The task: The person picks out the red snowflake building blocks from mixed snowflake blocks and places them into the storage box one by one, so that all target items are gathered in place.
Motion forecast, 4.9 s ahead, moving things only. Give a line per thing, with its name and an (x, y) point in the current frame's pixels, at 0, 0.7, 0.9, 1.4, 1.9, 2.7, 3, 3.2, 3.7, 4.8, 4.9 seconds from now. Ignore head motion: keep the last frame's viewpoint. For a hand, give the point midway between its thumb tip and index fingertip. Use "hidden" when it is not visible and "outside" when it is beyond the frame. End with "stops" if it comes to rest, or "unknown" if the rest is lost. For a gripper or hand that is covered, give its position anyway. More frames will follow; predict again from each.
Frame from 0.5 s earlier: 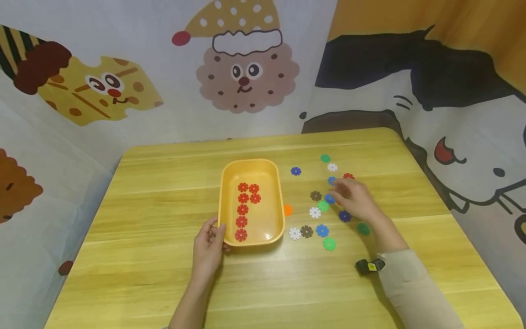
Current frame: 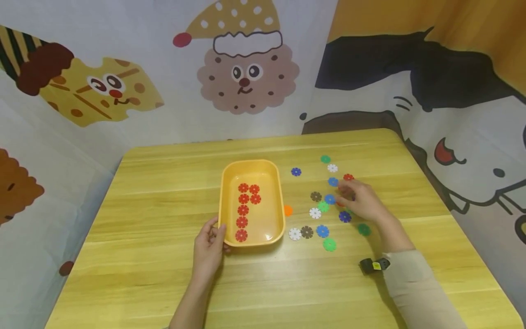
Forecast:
red snowflake block: hidden (342, 199) (342, 199) (342, 199) (334, 189) (313, 185) (307, 183) (302, 183) (287, 188) (262, 195) (260, 197)
right hand: (338, 193) (342, 203) (342, 203) (340, 203) (331, 194) (312, 188) (306, 186) (301, 185) (284, 191) (259, 199) (257, 199)

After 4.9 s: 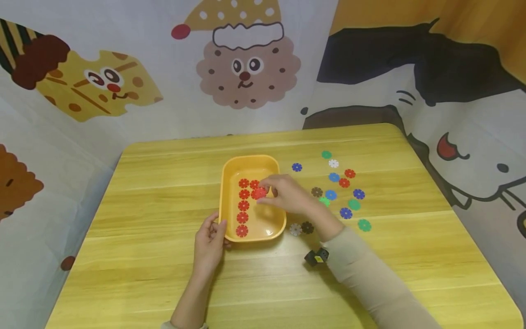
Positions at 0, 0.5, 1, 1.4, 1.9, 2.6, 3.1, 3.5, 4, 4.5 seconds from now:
red snowflake block: (261, 193) (255, 197) (255, 203) stops
right hand: (258, 196) (252, 200) (253, 203) (257, 190) (276, 179) (295, 180) (313, 178) (324, 178) (333, 180) (343, 180)

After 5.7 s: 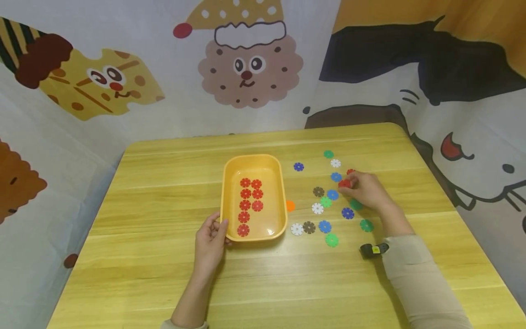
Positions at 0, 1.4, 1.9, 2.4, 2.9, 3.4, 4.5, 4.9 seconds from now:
red snowflake block: (345, 184) (310, 179) (291, 185) (276, 193) (263, 197) (257, 210) (256, 216) (256, 216)
right hand: (344, 187) (310, 182) (290, 189) (275, 197) (261, 202) (257, 216) (256, 224) (259, 200)

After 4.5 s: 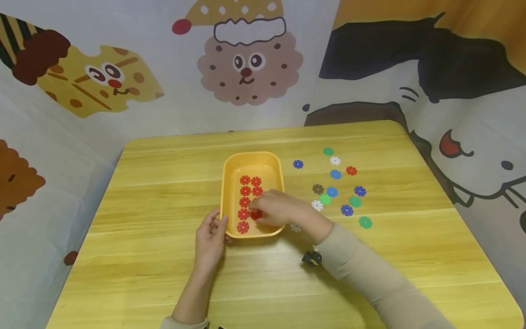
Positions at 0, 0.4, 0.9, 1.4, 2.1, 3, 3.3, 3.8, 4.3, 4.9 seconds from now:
red snowflake block: (352, 170) (352, 170) (352, 170) (352, 170) hidden (351, 169) (351, 170) (351, 173) (350, 174) (333, 175)
right hand: (255, 221) (259, 198) (284, 176) (302, 170) (329, 161) (349, 169) (351, 173) (352, 175) (349, 175) (331, 178)

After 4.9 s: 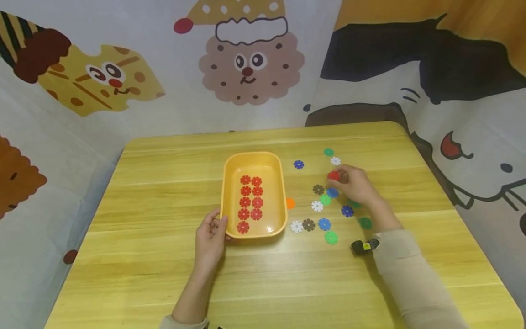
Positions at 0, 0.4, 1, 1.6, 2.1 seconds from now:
red snowflake block: (334, 175) (316, 179) (291, 187) (270, 199) (258, 218)
right hand: (331, 179) (313, 181) (288, 191) (267, 202) (256, 226)

